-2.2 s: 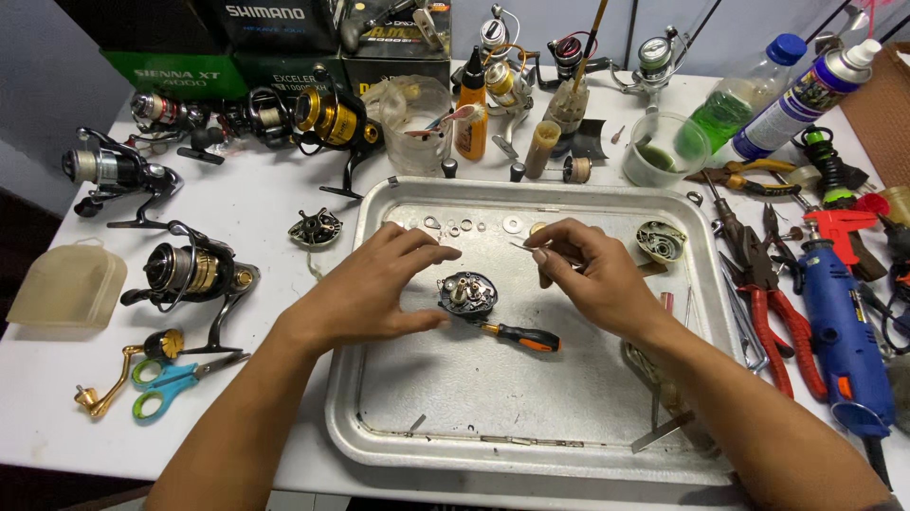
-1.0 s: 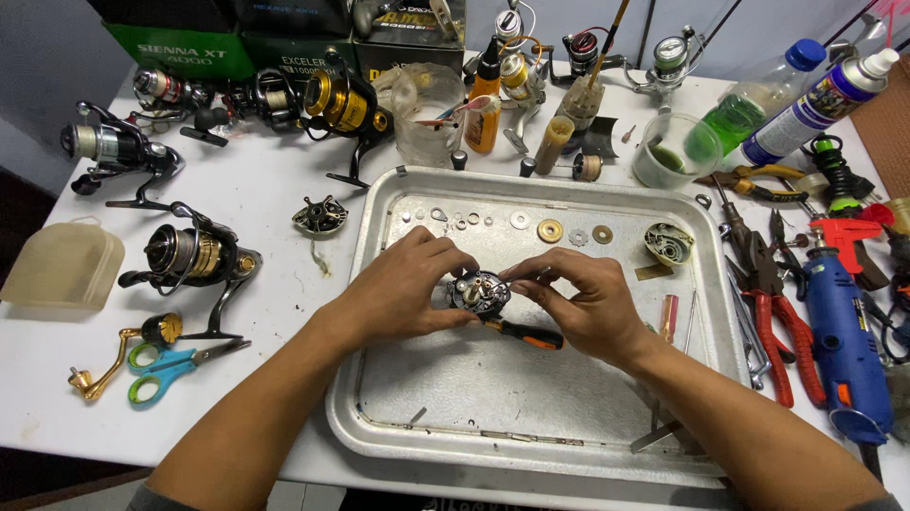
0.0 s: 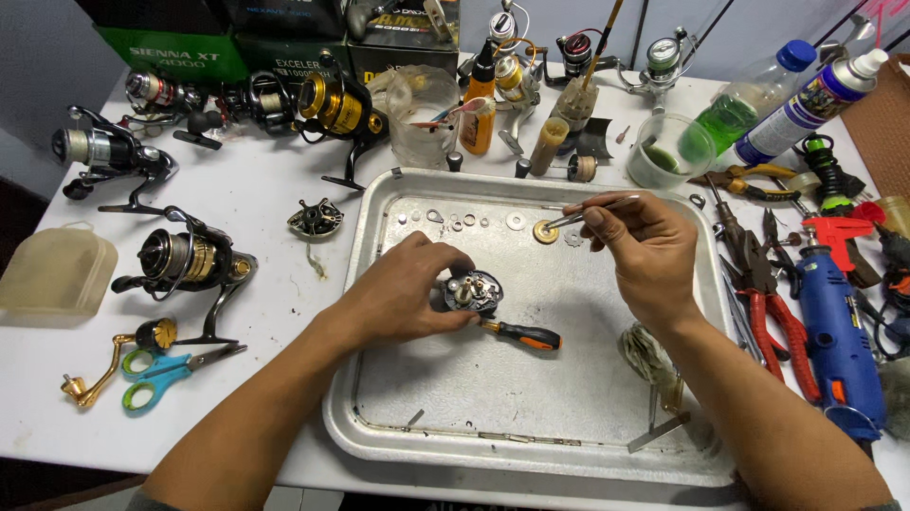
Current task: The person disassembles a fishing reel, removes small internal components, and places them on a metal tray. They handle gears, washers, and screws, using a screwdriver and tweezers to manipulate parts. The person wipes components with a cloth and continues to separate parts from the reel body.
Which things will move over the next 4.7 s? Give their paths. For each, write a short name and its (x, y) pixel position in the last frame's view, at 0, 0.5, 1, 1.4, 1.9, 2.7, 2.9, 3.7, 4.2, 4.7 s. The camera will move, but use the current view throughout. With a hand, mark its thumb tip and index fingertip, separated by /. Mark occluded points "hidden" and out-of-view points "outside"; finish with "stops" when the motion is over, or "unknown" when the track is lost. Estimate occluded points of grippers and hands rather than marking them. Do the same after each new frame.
open black baitcasting reel body: (472, 292) (356, 251) (363, 263) (379, 268) (411, 284) (401, 279) (379, 261) (379, 265) (413, 256) (420, 260)
metal tweezers: (574, 217) (458, 226) (433, 234) (442, 220) (444, 251) (449, 226) (440, 233) (428, 247) (461, 240) (461, 245)
left hand: (471, 319)/(472, 269) (355, 276)/(353, 220) (362, 290)/(364, 235) (379, 295)/(381, 242) (410, 313)/(416, 255) (401, 305)/(407, 253) (378, 291)/(382, 237) (376, 292)/(381, 241) (423, 289)/(405, 234) (438, 288)/(415, 237)
right hand: (586, 208)/(588, 203) (459, 210)/(459, 206) (433, 227)/(430, 224) (443, 210)/(440, 200) (451, 249)/(443, 239) (456, 223)/(452, 216) (441, 227)/(441, 222) (432, 244)/(427, 235) (463, 241)/(458, 229) (456, 250)/(448, 237)

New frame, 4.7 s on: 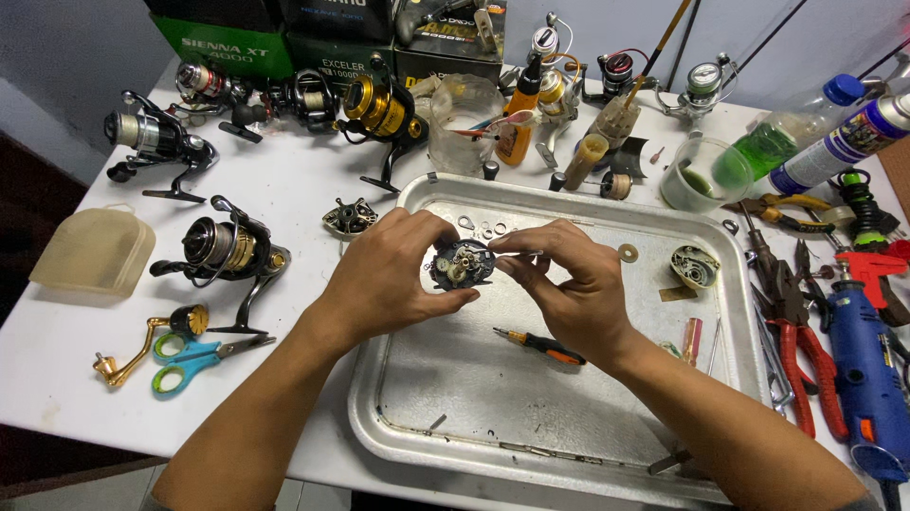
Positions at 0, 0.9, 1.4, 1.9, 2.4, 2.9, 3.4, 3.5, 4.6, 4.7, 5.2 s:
open black baitcasting reel body: (461, 265) (464, 270) (466, 274) (467, 306) stops
metal tweezers: (508, 254) (506, 254) (508, 250) (522, 234) (516, 239) (515, 248) (506, 258) (505, 258) (482, 242) stops
small pinion gear: hidden hidden (480, 260) (501, 242) (497, 251) (493, 262) (487, 272) (486, 272) (470, 250) stops
small pinion yoke: hidden hidden (478, 264) (500, 246) (497, 255) (493, 266) (482, 274) (481, 274) (441, 243) stops
left hand: (476, 295)/(456, 243) (479, 298)/(460, 247) (473, 305)/(463, 253) (462, 335)/(467, 284) (459, 345)/(471, 285) (474, 296)/(473, 246) (474, 276)/(476, 266) (473, 276)/(475, 268) (441, 239)/(438, 234) stops
right hand: (501, 258)/(495, 245) (501, 255)/(495, 249) (514, 248)/(509, 242) (529, 228)/(526, 220) (524, 228)/(523, 219) (522, 237)/(518, 229) (518, 249)/(512, 241) (517, 250)/(511, 243) (486, 234)/(486, 228) stops

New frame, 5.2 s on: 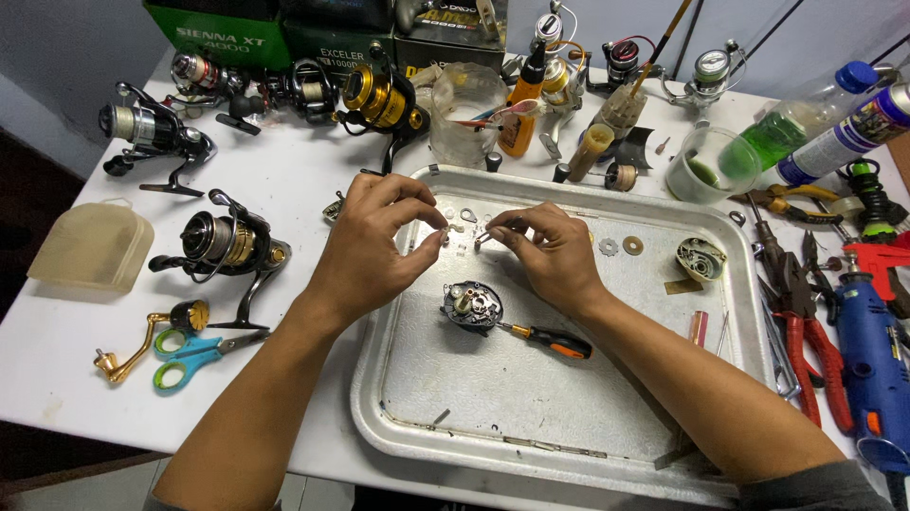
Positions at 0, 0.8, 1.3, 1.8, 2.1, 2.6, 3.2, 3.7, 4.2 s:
metal tweezers: (486, 236) (487, 240) (490, 239) (513, 218) (511, 226) (509, 225) (519, 232) (512, 238) (519, 233)
small pinion yoke: (445, 236) (446, 237) (447, 236) (460, 236) (474, 241) (473, 241) (469, 235) (478, 247) (478, 245)
left hand: (445, 235)/(442, 229) (447, 236)/(442, 231) (446, 237)/(443, 231) (451, 242)/(449, 237) (462, 245)/(461, 239) (462, 244)/(464, 237) (458, 240)/(461, 234) (470, 249)/(471, 245) (466, 247)/(467, 241)
right hand: (490, 231)/(492, 224) (491, 234)/(489, 230) (489, 235)/(487, 228) (520, 210)/(521, 196) (530, 218)/(525, 206) (529, 218)/(523, 207) (539, 223)/(533, 207) (524, 233)/(521, 221) (536, 225)/(532, 212)

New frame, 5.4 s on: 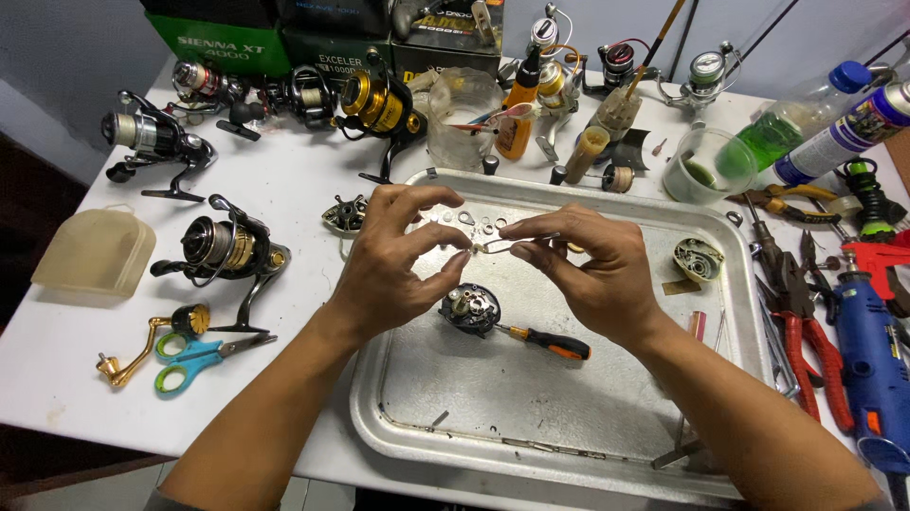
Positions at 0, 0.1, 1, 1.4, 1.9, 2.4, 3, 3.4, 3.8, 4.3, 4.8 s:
open black baitcasting reel body: (469, 308) (469, 308) (469, 308) (469, 308) (469, 308) (469, 308) (469, 308) (481, 318) (501, 303) (513, 301) (521, 310)
metal tweezers: (506, 244) (506, 244) (506, 245) (506, 249) (499, 251) (514, 230) (572, 268) (599, 295) (603, 329) hidden hidden
small pinion yoke: (476, 250) (476, 250) (493, 253) (493, 253) (488, 254) (497, 261) stops
left hand: (465, 252)/(465, 249) (465, 253)/(466, 248) (457, 243)/(458, 196) (457, 244)/(459, 201) (453, 244)/(458, 206) (448, 244)/(447, 230) (459, 358)/(470, 277) (473, 352)/(482, 297) (486, 333)/(500, 275) (508, 331)/(517, 262) (520, 342)/(540, 279)
right hand: (516, 243)/(511, 234) (518, 244)/(513, 235) (510, 235)/(507, 228) (511, 244)/(505, 236) (503, 253)/(494, 246) (520, 221)/(521, 212) (577, 282)/(588, 280) (602, 313)/(605, 288) (584, 299)/(590, 275) (545, 308)/(534, 281) (545, 305)/(540, 288)

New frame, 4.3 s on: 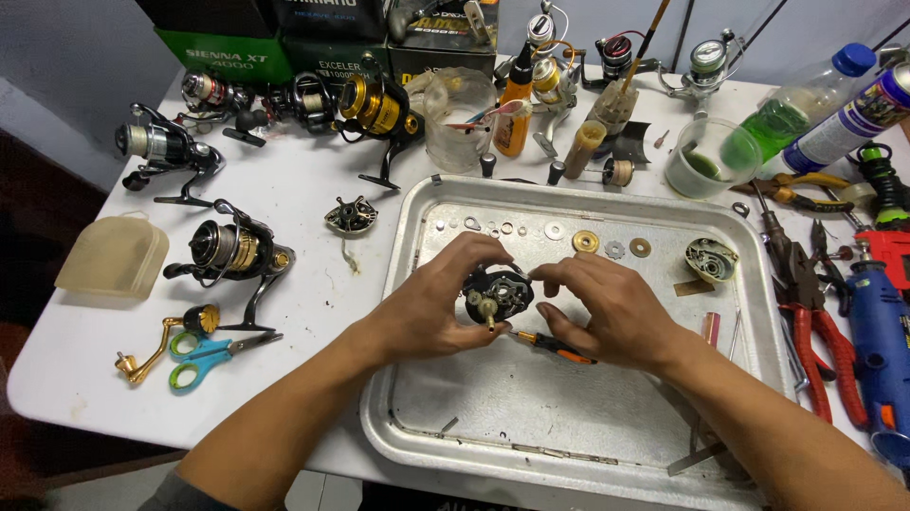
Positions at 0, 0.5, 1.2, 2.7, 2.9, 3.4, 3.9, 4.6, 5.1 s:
open black baitcasting reel body: (496, 295) (507, 304) (508, 310) (515, 312) (516, 308) (513, 307) (512, 310) (504, 308) (499, 311)
left hand: (503, 326)/(510, 258) (514, 336)/(532, 274) (518, 347)/(534, 279) (519, 360)/(512, 284) (516, 356)/(514, 280) (513, 351)/(511, 278) (519, 351)/(516, 279) (523, 335)/(524, 265) (525, 332)/(535, 274)
right hand: (542, 303)/(530, 277) (542, 300)/(536, 284) (538, 304)/(536, 295) (540, 307)/(539, 299) (540, 306)/(540, 300) (539, 310)/(541, 305) (538, 307)/(536, 298) (518, 327)/(518, 277) (522, 322)/(516, 281)

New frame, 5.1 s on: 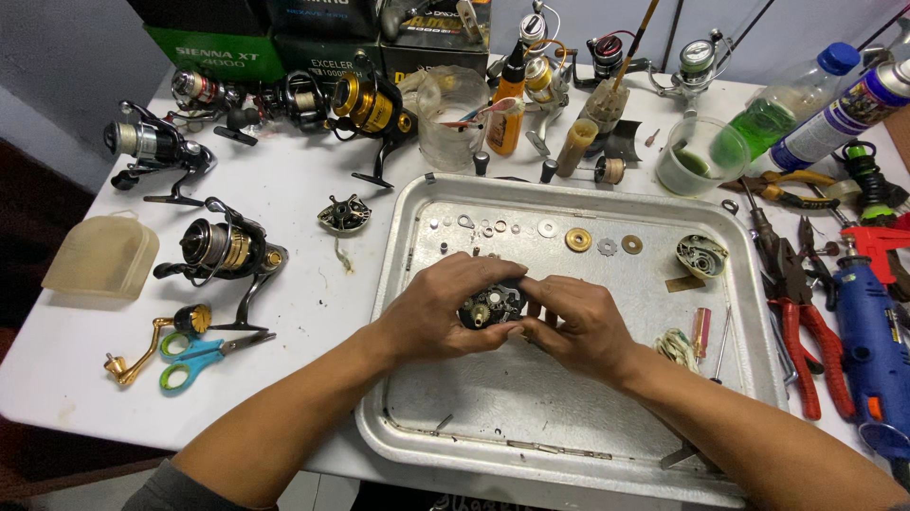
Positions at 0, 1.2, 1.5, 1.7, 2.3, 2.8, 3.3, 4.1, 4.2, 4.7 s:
open black baitcasting reel body: (492, 307) (495, 311) (499, 313) (499, 310) (497, 297) (500, 292) (504, 295) (499, 280) (500, 280) (502, 292)
left hand: (518, 328)/(527, 270) (516, 345)/(520, 277) (515, 342)/(524, 278) (514, 337)/(523, 275) (512, 333)/(516, 263) (512, 326)/(518, 251) (514, 325)/(521, 255) (506, 311)/(515, 242) (508, 314)/(517, 245) (513, 320)/(524, 258)
right hand: (515, 319)/(509, 278) (527, 322)/(513, 279) (532, 319)/(516, 286) (532, 313)/(514, 282) (513, 317)/(507, 278) (516, 312)/(514, 265) (512, 316)/(520, 266) (518, 305)/(516, 248) (518, 302)/(515, 247) (513, 309)/(514, 265)

